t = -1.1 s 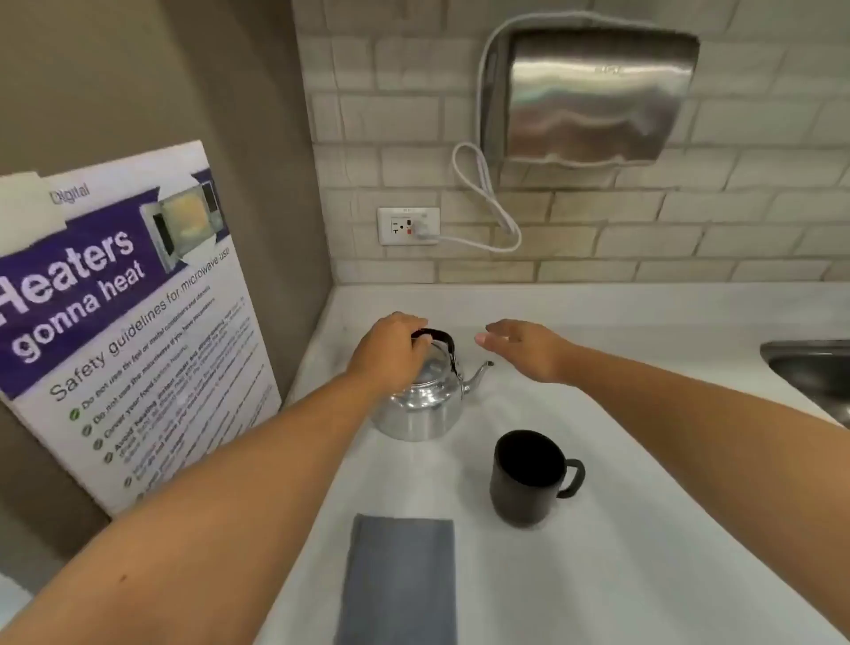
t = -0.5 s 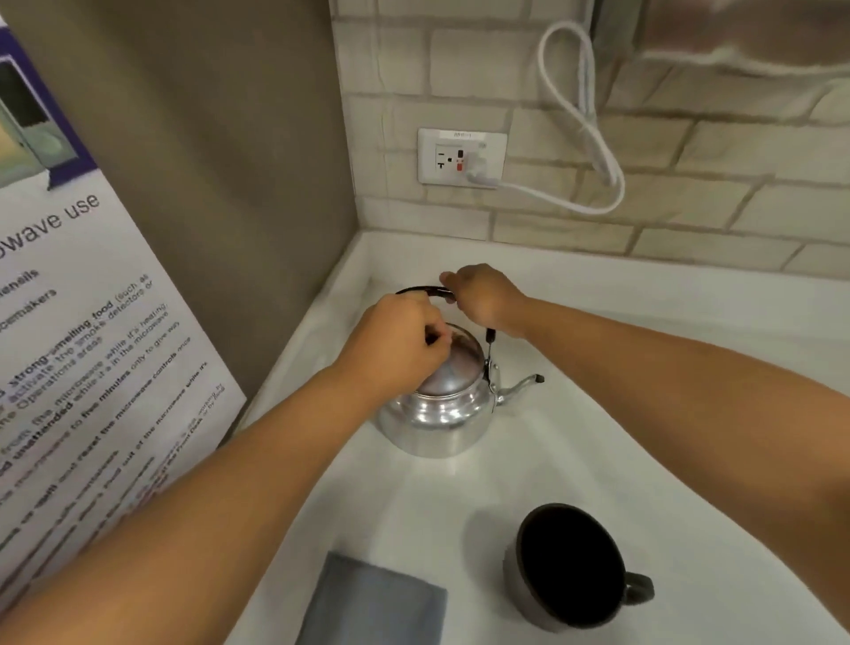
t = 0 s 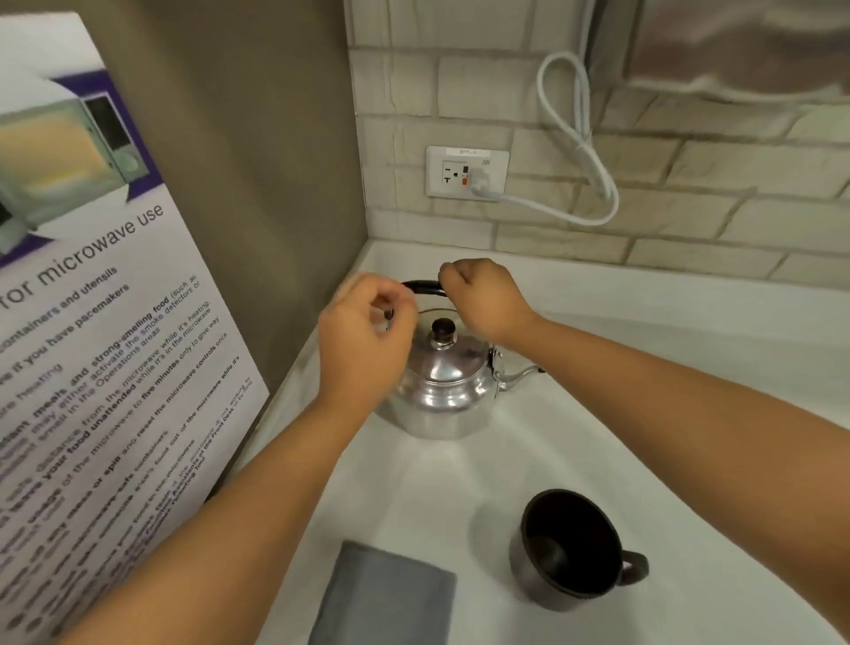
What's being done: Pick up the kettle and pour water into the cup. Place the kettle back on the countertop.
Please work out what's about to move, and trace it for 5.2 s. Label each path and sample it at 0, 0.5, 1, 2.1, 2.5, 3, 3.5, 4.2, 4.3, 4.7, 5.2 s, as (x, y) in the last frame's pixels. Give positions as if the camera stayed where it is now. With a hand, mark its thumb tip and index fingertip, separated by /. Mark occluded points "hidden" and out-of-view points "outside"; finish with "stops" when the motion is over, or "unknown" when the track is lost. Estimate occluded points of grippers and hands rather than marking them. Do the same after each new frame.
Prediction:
silver metal kettle: (444, 379) (397, 385) (352, 576) (414, 538) (414, 543) (410, 532) (412, 541) (397, 524) (396, 507) (434, 418) (439, 390)
left hand: (404, 294)/(410, 297) (338, 185)/(335, 274) (324, 358)/(296, 449) (495, 326)/(442, 378) (543, 316)/(473, 371) (553, 305)/(488, 355) (520, 319)/(462, 372) (374, 329)/(335, 387) (366, 322)/(328, 375) (397, 289)/(380, 332) (404, 283)/(391, 322)
right hand: (447, 268)/(470, 294) (422, 183)/(434, 247) (631, 499)/(609, 523) (627, 512)/(631, 570) (626, 513)/(629, 570) (627, 514)/(628, 569) (626, 512)/(624, 566) (623, 500)/(633, 560) (635, 464)/(636, 524) (487, 300)/(501, 322) (460, 301)/(486, 313)

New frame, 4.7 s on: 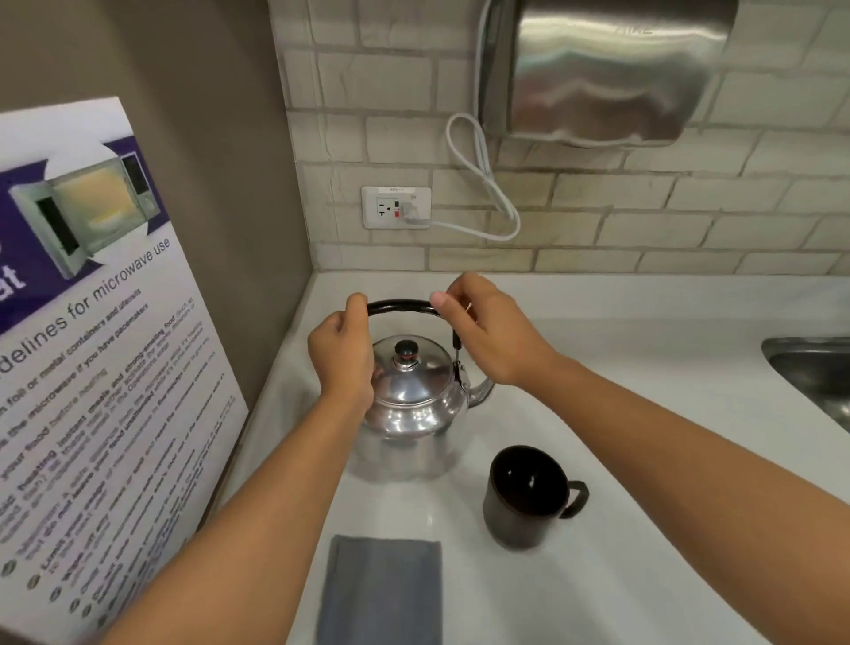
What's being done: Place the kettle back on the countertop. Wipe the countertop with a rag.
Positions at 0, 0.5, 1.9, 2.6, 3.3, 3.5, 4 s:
gray rag: (382, 596) (382, 596) (382, 596) (422, 512) (622, 635) (610, 621) (671, 590)
left hand: (360, 299)/(351, 335) (360, 299)/(353, 334) (420, 465)/(404, 487) (459, 530)/(453, 480) outside/(689, 610) (520, 584)/(544, 570) (493, 580)/(473, 525)
right hand: (437, 294)/(449, 313) (410, 308)/(433, 316) (519, 394)/(515, 380) (588, 596)/(601, 529) (666, 574)/(636, 542) (614, 631)/(604, 559) (672, 630)/(639, 539)

